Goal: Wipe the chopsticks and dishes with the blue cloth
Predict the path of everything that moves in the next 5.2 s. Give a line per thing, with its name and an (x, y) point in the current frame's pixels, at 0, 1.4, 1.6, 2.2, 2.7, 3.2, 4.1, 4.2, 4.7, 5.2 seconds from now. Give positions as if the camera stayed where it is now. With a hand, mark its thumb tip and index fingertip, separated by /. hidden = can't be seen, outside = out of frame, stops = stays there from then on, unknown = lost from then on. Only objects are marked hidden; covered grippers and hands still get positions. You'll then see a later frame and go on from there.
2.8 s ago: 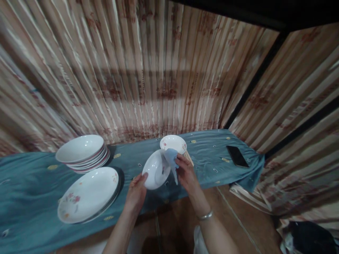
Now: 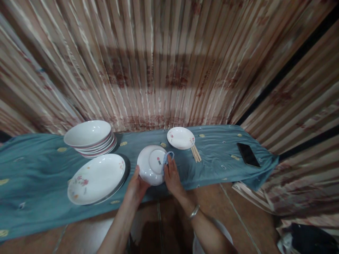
blue cloth: (168, 159) (167, 156) (167, 160) (156, 166) (154, 153) (167, 152) (157, 170) (155, 169) (144, 161) (149, 161)
left hand: (140, 165)/(144, 160) (145, 163)/(148, 159) (143, 164)/(146, 159) (147, 163)/(148, 162) (149, 166)/(152, 165) (149, 166)/(151, 165) (142, 167)/(144, 163) (141, 167)/(143, 163) (139, 167)/(142, 164) (140, 165)/(142, 163)
right hand: (166, 165)/(168, 155) (162, 167)/(162, 155) (164, 170)/(163, 159) (155, 182)/(147, 171) (151, 165)/(147, 155) (166, 151)/(164, 148) (153, 184)/(150, 170) (150, 183)/(145, 170) (143, 177)/(138, 163) (146, 173)/(147, 159)

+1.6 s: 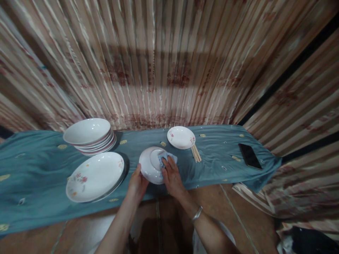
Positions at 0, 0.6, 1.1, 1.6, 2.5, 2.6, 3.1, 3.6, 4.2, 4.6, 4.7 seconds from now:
blue cloth: (166, 159) (155, 166) (153, 152) (167, 152) (156, 169) (154, 168) (143, 160) (148, 160) (146, 156) (152, 151) (153, 151)
left hand: (142, 163)/(146, 158) (146, 162)/(147, 161) (148, 165)/(150, 165) (147, 165)/(150, 165) (141, 166)/(143, 162) (140, 166)/(142, 162) (138, 166)/(141, 163) (138, 164)/(141, 162) stops
right hand: (163, 170)/(162, 159) (153, 182)/(146, 170) (150, 164)/(146, 154) (166, 151)/(164, 147) (152, 183)/(149, 169) (149, 183)/(143, 170) (141, 176)/(137, 162) (145, 172)/(146, 158) (141, 168)/(140, 155) (147, 160)/(147, 150) (149, 159)/(149, 149)

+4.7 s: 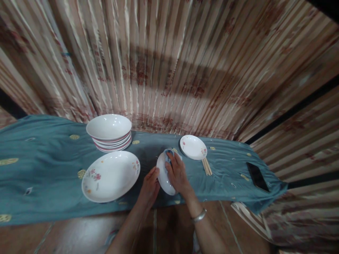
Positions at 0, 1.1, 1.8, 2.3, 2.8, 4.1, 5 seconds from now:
small white floral bowl: (168, 171) (171, 175) (176, 175) (175, 175) (178, 172) (178, 175) (172, 172)
blue cloth: (172, 157) (181, 178) (179, 166) (182, 167) (174, 177) (185, 165) (177, 180)
left hand: (161, 169)/(163, 167) (163, 170)/(163, 168) (168, 173)/(168, 170) (167, 172)/(166, 170) (169, 174)/(168, 171) (171, 172)/(170, 170) (164, 168)/(164, 168)
right hand: (167, 164)/(167, 154) (174, 189)/(178, 174) (173, 179)/(176, 163) (179, 177)/(179, 164) (170, 194)/(170, 176) (187, 165)/(185, 159) (174, 190)/(176, 175)

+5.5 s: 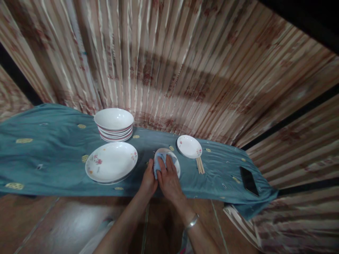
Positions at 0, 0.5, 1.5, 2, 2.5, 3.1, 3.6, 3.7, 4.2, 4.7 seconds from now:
blue cloth: (164, 162) (159, 155) (175, 173) (176, 159) (165, 157) (173, 146) (181, 165) (182, 169) (171, 174) (182, 177)
left hand: (153, 159)/(159, 157) (150, 159)/(160, 156) (162, 163)/(161, 158) (166, 163)/(165, 156) (164, 165)/(163, 158) (166, 164)/(166, 156) (166, 164)/(165, 156) (166, 164)/(165, 156) (169, 165)/(167, 157) (178, 180)/(183, 174)
right hand: (158, 171)/(159, 158) (156, 162)/(155, 152) (173, 181)/(177, 168) (176, 163)/(177, 154) (161, 169)/(158, 158) (174, 150)/(170, 145) (177, 168)/(182, 162) (177, 172)/(182, 167) (163, 184)/(172, 171) (180, 172)/(180, 165)

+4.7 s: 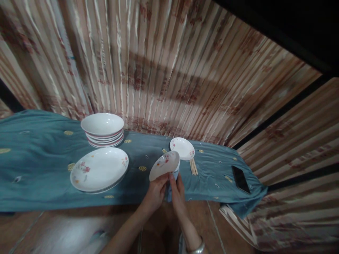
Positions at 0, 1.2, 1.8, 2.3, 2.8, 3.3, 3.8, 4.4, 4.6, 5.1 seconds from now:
small white floral bowl: (165, 167) (168, 172) (167, 173) (167, 173) (168, 172) stops
blue cloth: (174, 180) (180, 199) (174, 177) (174, 176) (167, 160) (156, 171) (170, 188) (177, 169) (176, 167) (165, 163)
left hand: (170, 184)/(174, 177) (158, 180)/(154, 172) (159, 179)/(154, 169) (157, 176)/(153, 167) (157, 175)/(156, 165) (157, 176)/(157, 168) (158, 174)/(155, 165) (160, 169)/(157, 162) (160, 170)/(155, 163) (159, 174)/(154, 165)
right hand: (172, 175)/(172, 168) (180, 182)/(181, 193) (170, 179)/(173, 169) (177, 177)/(174, 173) (170, 163)/(170, 156) (158, 172)/(153, 170) (172, 183)/(168, 185) (178, 170)/(175, 167) (176, 168)/(175, 162) (166, 165)/(166, 156)

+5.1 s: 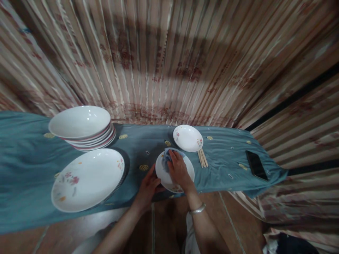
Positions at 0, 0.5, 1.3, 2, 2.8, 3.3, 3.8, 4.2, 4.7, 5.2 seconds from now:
blue cloth: (169, 159) (157, 173) (165, 185) (159, 160) (185, 165) (171, 189) (165, 192) (173, 183) (178, 162) (166, 160)
left hand: (162, 177)/(156, 163) (157, 176)/(157, 164) (157, 174)/(155, 164) (160, 176)/(155, 162) (162, 180)/(154, 164) (162, 183)/(155, 165) (159, 179)/(154, 166) (158, 176)/(152, 165) (157, 173)/(154, 162) (156, 173)/(154, 162)
right hand: (170, 162)/(169, 150) (159, 175)/(152, 171) (165, 193)/(159, 185) (163, 165)/(157, 152) (186, 172)/(183, 163) (177, 191)/(171, 184) (169, 194)/(161, 187) (179, 186)/(173, 184) (179, 165)/(174, 161) (164, 165)/(161, 156)

